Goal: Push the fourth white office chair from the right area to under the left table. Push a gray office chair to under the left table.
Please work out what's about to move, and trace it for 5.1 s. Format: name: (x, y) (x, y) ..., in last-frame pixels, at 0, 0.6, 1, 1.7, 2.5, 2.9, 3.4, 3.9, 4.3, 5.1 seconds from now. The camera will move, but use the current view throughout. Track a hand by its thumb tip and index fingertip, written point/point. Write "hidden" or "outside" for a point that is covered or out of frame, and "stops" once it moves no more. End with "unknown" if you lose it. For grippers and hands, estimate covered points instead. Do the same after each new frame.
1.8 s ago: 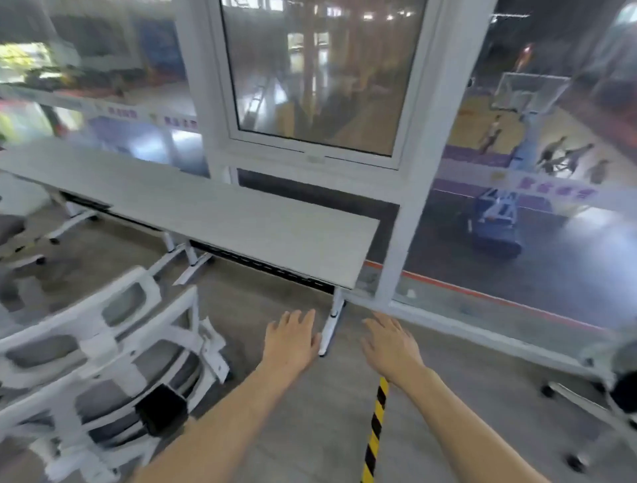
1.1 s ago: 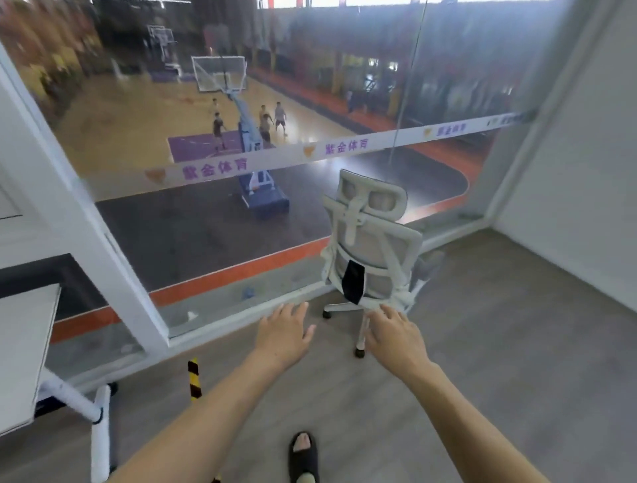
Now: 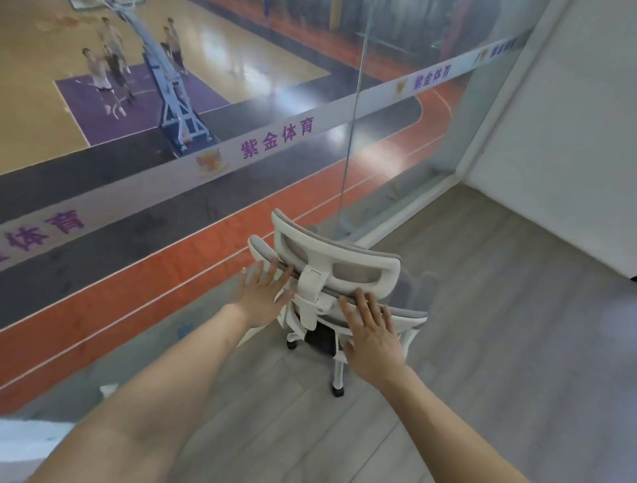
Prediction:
white office chair with gray cushions: (333, 299) (363, 340) (392, 441) outside hidden hidden hidden hidden hidden hidden
left hand: (292, 287)/(289, 264) (331, 358)/(314, 327) outside/(334, 450) outside unknown
right hand: (346, 338)/(345, 296) (391, 381)/(390, 340) (442, 479)/(424, 427) outside unknown

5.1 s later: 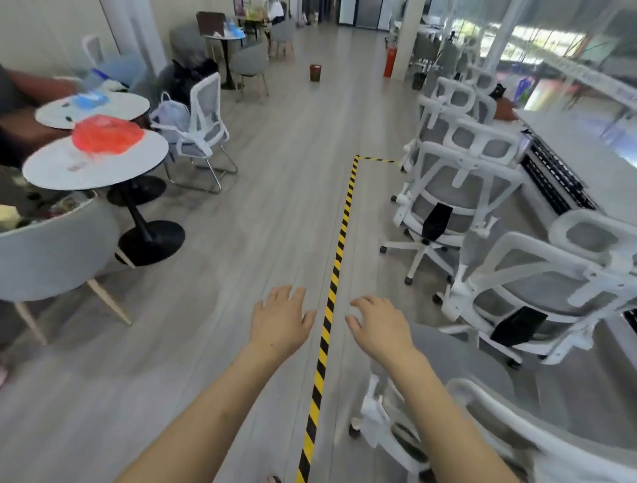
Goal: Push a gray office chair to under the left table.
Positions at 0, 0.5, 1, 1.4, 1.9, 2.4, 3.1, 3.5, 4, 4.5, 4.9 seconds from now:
white office chair with gray cushions: (478, 92) (478, 92) (478, 92) (478, 92) (478, 92) (478, 92) (459, 93) (462, 99) (461, 94) (459, 87) (461, 93)
left hand: (311, 307)/(301, 288) (322, 185)/(319, 177) (325, 124)/(322, 121) (341, 84)/(339, 83) (383, 68)/(383, 66) (410, 60)/(411, 59) (459, 58)/(464, 57) (476, 63)/(480, 67) (474, 63)/(480, 66) (471, 60)/(478, 58) (466, 71)/(472, 70)
right hand: (351, 313)/(353, 301) (353, 192)/(355, 189) (348, 129)/(349, 129) (362, 92)/(364, 93) (400, 74)/(402, 76) (426, 68)/(429, 70) (471, 64)/(477, 65) (479, 68)/(485, 75) (474, 67)/(478, 74) (468, 66)/(480, 66) (467, 77)/(480, 81)

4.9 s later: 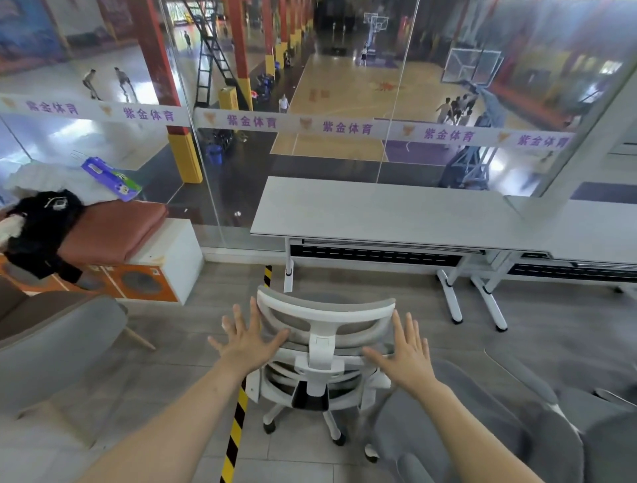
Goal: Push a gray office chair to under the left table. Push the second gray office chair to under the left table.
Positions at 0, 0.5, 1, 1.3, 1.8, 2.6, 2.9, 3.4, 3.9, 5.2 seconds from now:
white office chair with gray cushions: (320, 357) (319, 354) (313, 345) (307, 334) (299, 315) (301, 304) (301, 305) (301, 305) (294, 306) (294, 306)
white office chair with gray cushions: (518, 433) (518, 433) (518, 433) (518, 433) (518, 433) (518, 433) (518, 433) (518, 433) (518, 433) outside
left hand: (290, 327)/(252, 297) (289, 334)/(248, 302) (279, 322)/(241, 293) (274, 307)/(238, 279) (271, 288)/(235, 263) (270, 272)/(238, 250) (270, 272)/(237, 250) (268, 277)/(243, 258) (310, 319)/(310, 300) outside
right hand: (365, 347)/(396, 311) (356, 344)/(392, 310) (344, 331)/(380, 301) (337, 316)/(372, 289) (331, 294)/(360, 267) (327, 278)/(356, 256) (326, 278)/(355, 255) (332, 282)/(351, 270) (379, 344)/(382, 335) outside

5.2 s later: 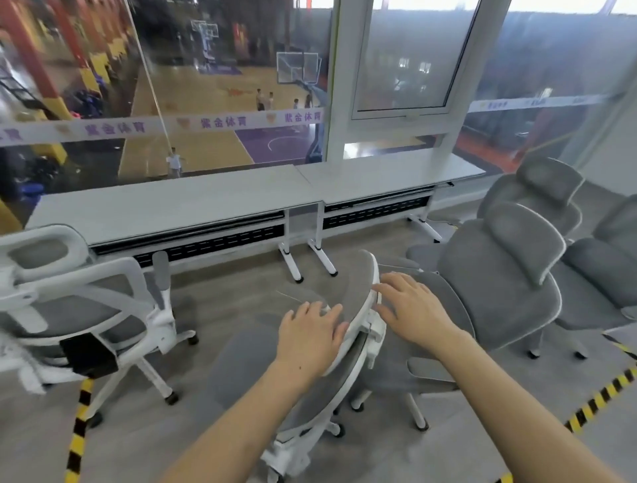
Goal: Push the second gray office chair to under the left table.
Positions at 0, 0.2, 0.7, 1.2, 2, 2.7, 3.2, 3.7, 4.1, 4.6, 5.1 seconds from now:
white office chair with gray cushions: (309, 368) (321, 373) (332, 366) (303, 378) (292, 377) (275, 345) (262, 304) (257, 284) (252, 271) (250, 266) (249, 265)
left hand: (344, 321)/(338, 310) (351, 326)/(341, 321) (334, 328)/(327, 313) (243, 378)/(255, 333) (265, 370)/(202, 358) (244, 320)/(193, 307) (237, 270)/(192, 261) (233, 248)/(192, 242) (226, 232)/(187, 224) (223, 226)/(186, 219) (222, 226)/(185, 218)
right hand: (378, 306)/(376, 288) (370, 292)/(363, 278) (367, 300)/(356, 292) (309, 340)/(311, 329) (332, 353)/(352, 308) (303, 309)/(326, 277) (286, 260)/(306, 238) (278, 235)/(295, 218) (268, 225)/(285, 208) (265, 216)/(281, 203) (264, 215)/(282, 201)

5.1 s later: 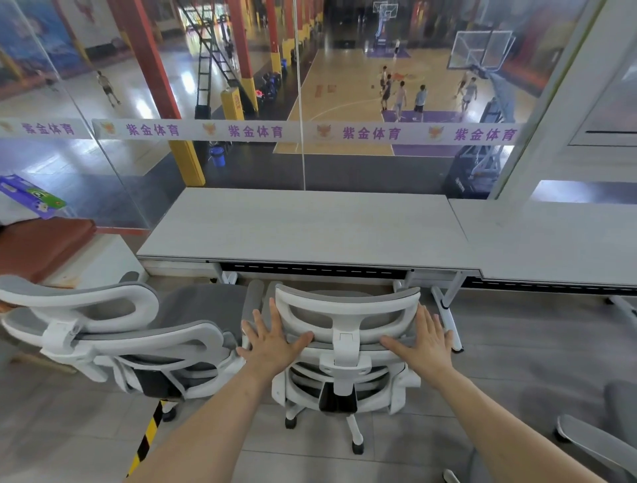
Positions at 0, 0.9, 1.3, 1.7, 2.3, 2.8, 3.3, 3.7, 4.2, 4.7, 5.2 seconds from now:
white office chair with gray cushions: (587, 453) (587, 453) (587, 453) (587, 453) hidden hidden hidden hidden outside outside outside
left hand: (314, 330)/(270, 299) (342, 444)/(330, 404) outside outside unknown
right hand: (384, 336)/(419, 302) (446, 440)/(442, 414) outside outside unknown

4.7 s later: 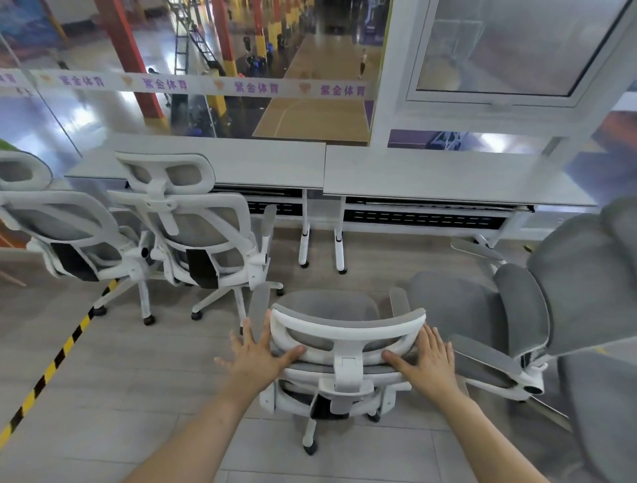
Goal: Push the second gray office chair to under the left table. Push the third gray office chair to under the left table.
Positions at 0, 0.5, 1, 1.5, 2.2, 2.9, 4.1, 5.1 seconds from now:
white office chair with gray cushions: (341, 364) (338, 295) (357, 246) (362, 226) (353, 203) (343, 191) (340, 194) (352, 215)
left hand: (304, 342)/(267, 307) (309, 285)/(276, 262) (327, 246)/(294, 231) (330, 226)/(298, 216) (325, 206)/(298, 195) (318, 191)/(293, 183) (320, 197)/(292, 190) (423, 253)/(413, 237)
right hand: (389, 350)/(418, 321) (378, 292)/(404, 273) (387, 248)/(406, 236) (385, 229)/(404, 217) (376, 205)/(396, 195) (365, 200)/(389, 189) (368, 203)/(388, 195) (481, 279)/(487, 268)

